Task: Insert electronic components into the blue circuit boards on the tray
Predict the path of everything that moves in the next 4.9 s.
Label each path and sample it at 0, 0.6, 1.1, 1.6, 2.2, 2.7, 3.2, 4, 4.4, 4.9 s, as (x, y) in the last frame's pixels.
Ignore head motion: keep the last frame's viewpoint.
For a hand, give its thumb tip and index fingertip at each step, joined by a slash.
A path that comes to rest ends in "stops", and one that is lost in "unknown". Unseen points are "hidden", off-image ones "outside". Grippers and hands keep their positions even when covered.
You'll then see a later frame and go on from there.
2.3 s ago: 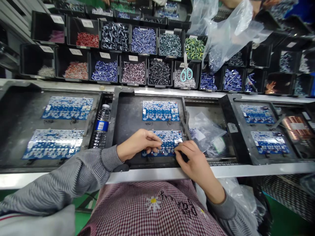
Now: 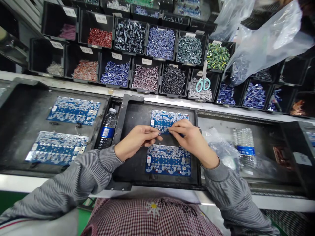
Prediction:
left hand: (161, 134)/(162, 135) (136, 75)/(141, 64) (152, 70)/(156, 69) (187, 120)/(191, 119) (183, 117)/(184, 117) (183, 116)/(184, 120) (185, 120)/(188, 119) (188, 139)/(190, 135) (186, 150)/(189, 150) (185, 152)/(188, 152)
right hand: (172, 132)/(166, 131) (186, 132)/(180, 130) (191, 133)/(186, 134) (190, 132)/(183, 132) (191, 115)/(189, 118) (189, 116)/(187, 118) (193, 115)/(191, 119) (197, 148)/(194, 147) (192, 153)/(191, 154) (191, 154)/(189, 154)

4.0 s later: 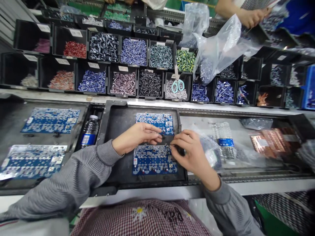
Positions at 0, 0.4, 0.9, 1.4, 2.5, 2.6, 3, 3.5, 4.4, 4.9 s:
left hand: (161, 136)/(164, 133) (162, 147)/(165, 147) (161, 150)/(164, 150) (139, 91)/(146, 87) (170, 122)/(171, 121) (170, 138)/(171, 137) (167, 146)/(165, 149) (167, 148)/(164, 153) (167, 147)/(168, 148) (134, 51)/(135, 48)
right hand: (172, 144)/(169, 144) (170, 150)/(169, 151) (169, 151)/(167, 152) (173, 140)/(170, 137) (173, 150)/(168, 151) (173, 151)/(168, 152) (172, 152)/(168, 153) (171, 154)/(166, 151) (175, 150)/(168, 146) (178, 115)/(172, 113)

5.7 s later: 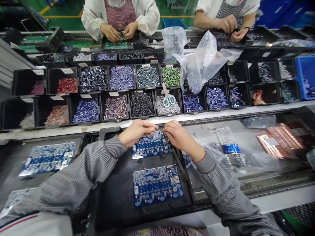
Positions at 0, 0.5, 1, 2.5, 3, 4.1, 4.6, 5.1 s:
left hand: (156, 128)/(158, 128) (157, 136)/(159, 134) (155, 134)/(158, 134) (80, 71)/(100, 70) (163, 171)/(163, 175) (159, 177)/(173, 170) (166, 173)/(167, 170) (166, 174)/(167, 171)
right hand: (165, 131)/(162, 135) (165, 131)/(163, 134) (165, 131)/(163, 134) (175, 169)/(172, 171) (175, 171)/(171, 172) (180, 175)/(175, 175) (181, 174)/(175, 173) (181, 174)/(176, 173)

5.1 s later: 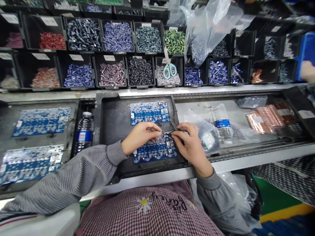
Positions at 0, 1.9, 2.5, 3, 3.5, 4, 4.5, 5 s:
black tray with two blue circuit boards: (139, 136) (139, 136) (139, 136) (139, 136) (139, 136) (197, 134) (245, 123) (245, 123)
black tray with two blue circuit boards: (29, 143) (29, 143) (29, 143) (29, 143) (29, 143) (29, 143) (39, 149) (118, 133)
clear bag of blue components with green label: hidden hidden hidden hidden hidden (158, 131) (158, 131) (169, 132)
right hand: (176, 136)/(172, 135) (167, 104)/(163, 105) (140, 109)/(137, 110) (133, 119)/(128, 120) (109, 134)/(102, 131) (155, 154)/(154, 155) (197, 136)/(195, 131) (175, 132)/(171, 119)

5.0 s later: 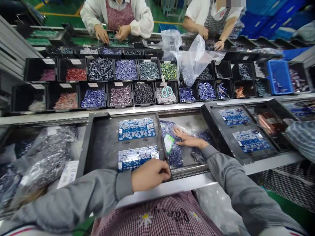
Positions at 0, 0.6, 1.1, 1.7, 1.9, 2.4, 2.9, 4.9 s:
black tray with two blue circuit boards: (127, 144) (133, 149) stops
clear bag of blue components with green label: (171, 143) (205, 148) stops
left hand: (168, 176)/(171, 181) (145, 154)/(147, 155) (131, 153)/(132, 156) (129, 149)/(129, 150) (128, 147)/(130, 150) (127, 146)/(132, 145) (72, 96)/(75, 93) unknown
right hand: (177, 143)/(172, 131) (149, 155)/(146, 153) (134, 152)/(134, 154) (134, 149)/(132, 153) (134, 149)/(132, 153) (129, 147)/(125, 147) (130, 116)/(129, 119) (169, 150)/(162, 147)

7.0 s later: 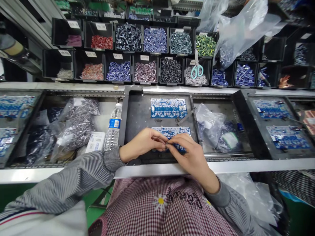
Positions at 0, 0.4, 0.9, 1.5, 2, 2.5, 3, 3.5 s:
left hand: (168, 149)/(172, 145) (161, 139)/(162, 137) (160, 146)/(164, 144) (168, 145)/(168, 144) (177, 150)/(180, 145) (177, 147)/(180, 145) (177, 145)/(176, 148) (190, 142)/(189, 145)
right hand: (170, 146)/(167, 145) (168, 149)/(163, 150) (164, 150)/(160, 150) (176, 149)/(171, 151) (183, 150)/(179, 151) (189, 150)/(180, 151) (188, 152)/(179, 150) (191, 144)/(186, 141)

